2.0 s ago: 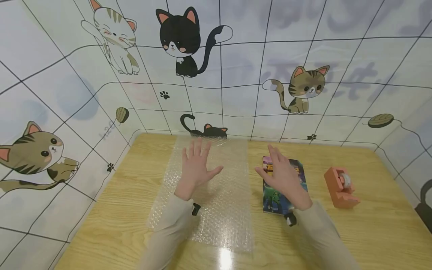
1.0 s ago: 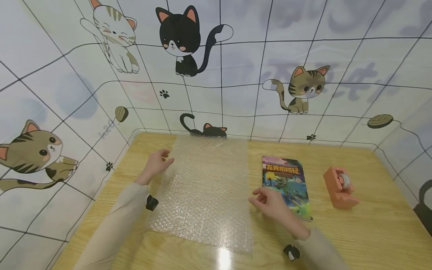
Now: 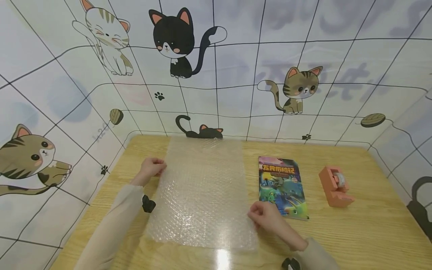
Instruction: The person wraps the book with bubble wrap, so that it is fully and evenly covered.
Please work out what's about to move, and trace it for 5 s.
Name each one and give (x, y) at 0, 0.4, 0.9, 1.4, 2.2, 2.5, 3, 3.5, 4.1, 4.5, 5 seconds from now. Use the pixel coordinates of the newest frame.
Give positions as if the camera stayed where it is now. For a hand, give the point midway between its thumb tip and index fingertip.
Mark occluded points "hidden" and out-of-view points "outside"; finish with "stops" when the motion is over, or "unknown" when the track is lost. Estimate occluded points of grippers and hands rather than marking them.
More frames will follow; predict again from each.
clear bubble wrap sheet: (204, 190) (207, 193) (214, 194) (218, 195) stops
left hand: (168, 164) (164, 175) (169, 189) (174, 199) (173, 201) (179, 187) (227, 160) (260, 155) (271, 161) (274, 161) (270, 162)
right hand: (251, 215) (258, 207) (271, 191) (274, 180) (280, 175) (286, 173) (293, 170) (297, 171) (295, 177) stops

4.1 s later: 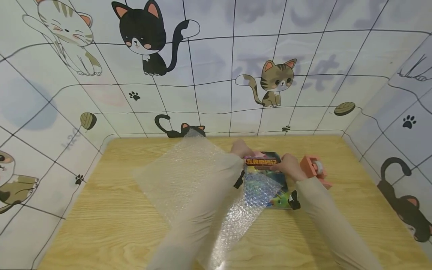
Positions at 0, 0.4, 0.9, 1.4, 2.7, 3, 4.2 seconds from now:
colorful comic book: (265, 179) (266, 180) (266, 180) (265, 179) (279, 134) (270, 132) (216, 160)
left hand: (254, 155) (257, 154) (253, 155) (252, 156) (261, 110) (252, 108) (198, 137)
right hand: (278, 168) (278, 171) (279, 171) (280, 170) (302, 118) (292, 117) (237, 144)

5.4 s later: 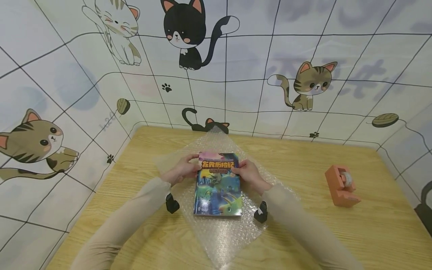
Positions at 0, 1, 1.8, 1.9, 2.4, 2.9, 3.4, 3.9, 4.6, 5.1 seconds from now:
colorful comic book: (218, 183) (223, 185) stops
left hand: (202, 162) (208, 164) (213, 163) (212, 164) (212, 164) (210, 166) (210, 172) (215, 172) (220, 176) (220, 180)
right hand: (237, 169) (242, 170) (246, 171) (246, 172) (246, 173) (247, 172) (248, 173) (249, 172) (244, 200) (229, 238)

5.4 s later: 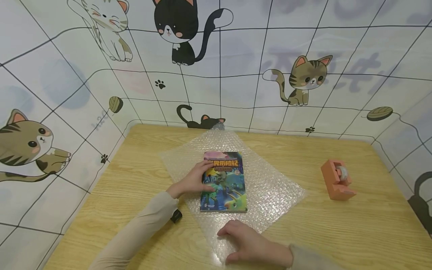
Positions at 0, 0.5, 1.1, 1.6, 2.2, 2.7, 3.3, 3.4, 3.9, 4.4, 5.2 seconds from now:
right hand: (224, 248) (229, 245) (230, 206) (228, 187) (229, 186) (229, 185) (236, 153) (237, 146) (239, 134) (234, 135) (238, 149)

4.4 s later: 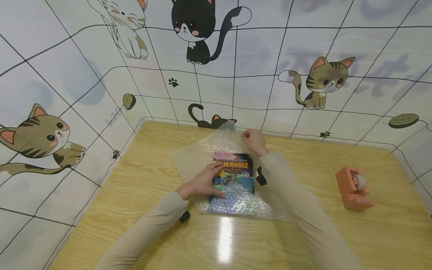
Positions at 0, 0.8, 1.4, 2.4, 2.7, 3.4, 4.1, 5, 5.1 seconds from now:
right hand: (245, 136) (248, 151) (250, 165) (249, 169) (249, 170) (288, 176) (308, 196) (243, 174) (237, 175)

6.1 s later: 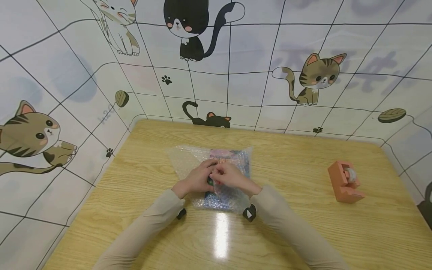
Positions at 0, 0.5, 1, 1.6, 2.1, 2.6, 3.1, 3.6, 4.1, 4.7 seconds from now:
clear bubble wrap sheet: (219, 178) (219, 178) (219, 179) (218, 179) (218, 179) (218, 179) (218, 179) (222, 178) (228, 178) (230, 179)
left hand: (221, 179) (222, 180) (219, 180) (219, 180) (219, 180) (176, 154) (175, 160) (191, 150) (227, 154) (235, 160)
right hand: (216, 178) (217, 181) (219, 183) (232, 177) (233, 184) (233, 184) unknown

